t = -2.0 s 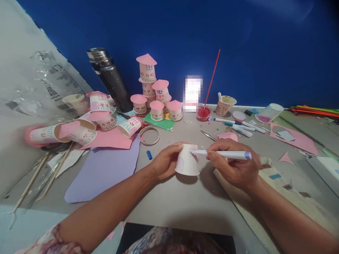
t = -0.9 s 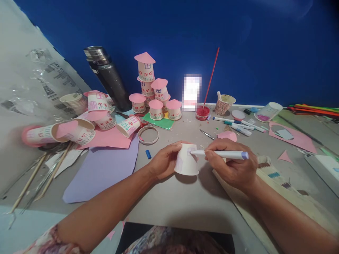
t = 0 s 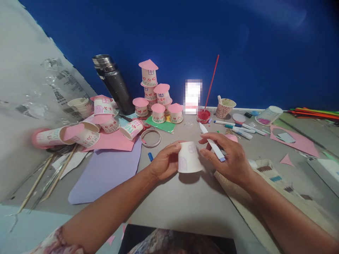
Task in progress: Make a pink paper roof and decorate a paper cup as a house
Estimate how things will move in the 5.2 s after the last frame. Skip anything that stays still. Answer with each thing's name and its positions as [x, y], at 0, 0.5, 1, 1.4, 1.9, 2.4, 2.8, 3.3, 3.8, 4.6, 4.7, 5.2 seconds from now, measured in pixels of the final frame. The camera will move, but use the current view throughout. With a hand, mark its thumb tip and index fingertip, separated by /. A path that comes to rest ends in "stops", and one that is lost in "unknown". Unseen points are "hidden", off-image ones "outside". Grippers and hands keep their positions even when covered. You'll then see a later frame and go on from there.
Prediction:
white paper cup with purple drawings: [189, 157] [185, 144] [200, 149] [200, 164] [196, 160] [188, 145] [189, 147] [190, 147] [190, 146] [190, 147] [190, 147] [192, 149]
white marker with purple end: [212, 143] [215, 143] [224, 138] [218, 143] [217, 142] [228, 149] [222, 153] [222, 152] [222, 154] [223, 156] [223, 157] [224, 153]
left hand: [183, 145]/[190, 145] [178, 138]/[180, 133] [195, 164]/[192, 146] [199, 179]/[201, 144] [193, 175]/[196, 140] [192, 160]/[183, 134] [194, 162]/[185, 134] [196, 163]/[186, 136] [195, 163]/[186, 136] [197, 164]/[187, 137] stops
right hand: [203, 148]/[201, 139] [207, 141]/[205, 140] [213, 139]/[212, 135] [208, 145]/[206, 142] [204, 145]/[204, 140] [217, 147]/[214, 150] [212, 150]/[209, 155] [212, 150]/[208, 155] [213, 151]/[209, 159] [214, 152]/[210, 161] [214, 152]/[210, 161] [215, 149]/[210, 157]

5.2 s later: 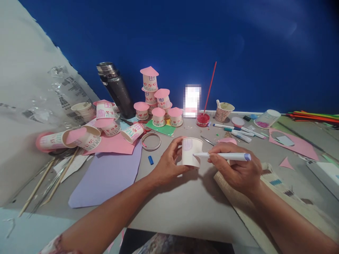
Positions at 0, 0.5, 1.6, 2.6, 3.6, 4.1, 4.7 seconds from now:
white marker with purple end: [222, 156] [226, 155] [228, 156] [230, 155] [229, 161] [222, 164] [231, 159]
right hand: [214, 152]/[209, 160] [216, 151]/[213, 160] [218, 151]/[215, 160] [218, 151]/[216, 158] [219, 156]/[216, 166] [212, 159]/[210, 170] [219, 154]/[218, 163]

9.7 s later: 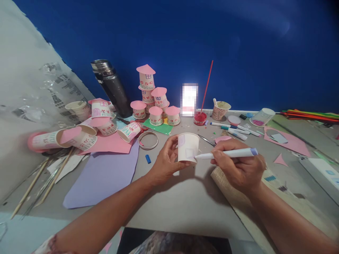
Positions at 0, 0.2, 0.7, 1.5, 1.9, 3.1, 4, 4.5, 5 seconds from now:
white marker with purple end: [226, 154] [226, 153] [229, 150] [223, 155] [226, 152] [223, 154] [224, 154] [222, 158] [220, 158]
right hand: [215, 150]/[214, 159] [216, 149]/[214, 158] [217, 146]/[214, 153] [213, 150]/[211, 160] [215, 148]/[214, 157] [213, 150]/[211, 159] [214, 150]/[213, 159] [211, 154]/[209, 163] [211, 154]/[208, 164]

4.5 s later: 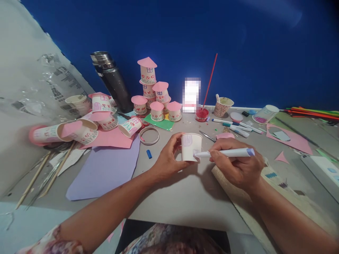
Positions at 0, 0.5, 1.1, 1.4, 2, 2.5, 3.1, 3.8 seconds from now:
white marker with purple end: [224, 153] [223, 153] [224, 150] [230, 146] [225, 149] [226, 149] [229, 146] [232, 144]
right hand: [214, 149]/[211, 158] [213, 149]/[210, 160] [214, 147]/[211, 156] [217, 143]/[215, 150] [215, 145]/[213, 154] [217, 144]/[215, 154] [220, 141]/[217, 151] [222, 140]/[220, 148]

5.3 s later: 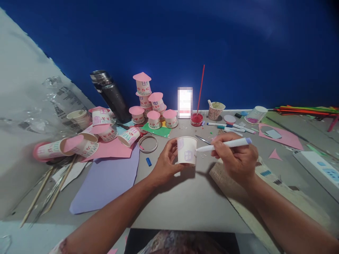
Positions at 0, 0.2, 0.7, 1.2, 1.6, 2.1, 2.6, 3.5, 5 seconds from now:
white paper cup with purple drawings: [186, 150] [186, 151] [188, 154] [190, 143] [190, 144] [187, 147] [187, 147] [187, 147] [186, 135]
white marker with purple end: [224, 145] [219, 137] [208, 140] [208, 139] [202, 143] [192, 188] [190, 186] [219, 139] [249, 148]
small blue marker cap: [149, 162] [149, 162] [149, 162] [151, 161] [154, 161] [157, 161] [168, 169] [200, 124] [247, 136]
left hand: [190, 166]/[181, 141] [188, 166]/[181, 140] [188, 166]/[184, 139] [170, 156]/[171, 146] [146, 163]/[151, 167] [158, 160]/[160, 155] [169, 167]/[167, 165] [177, 155]/[175, 148] [187, 147]/[180, 126]
right hand: [215, 142]/[212, 148] [210, 137]/[205, 133] [201, 142]/[197, 137] [204, 141]/[199, 138] [199, 146]/[193, 143] [186, 198]/[177, 185] [182, 193]/[176, 189] [212, 140]/[206, 139] [245, 149]/[243, 143]

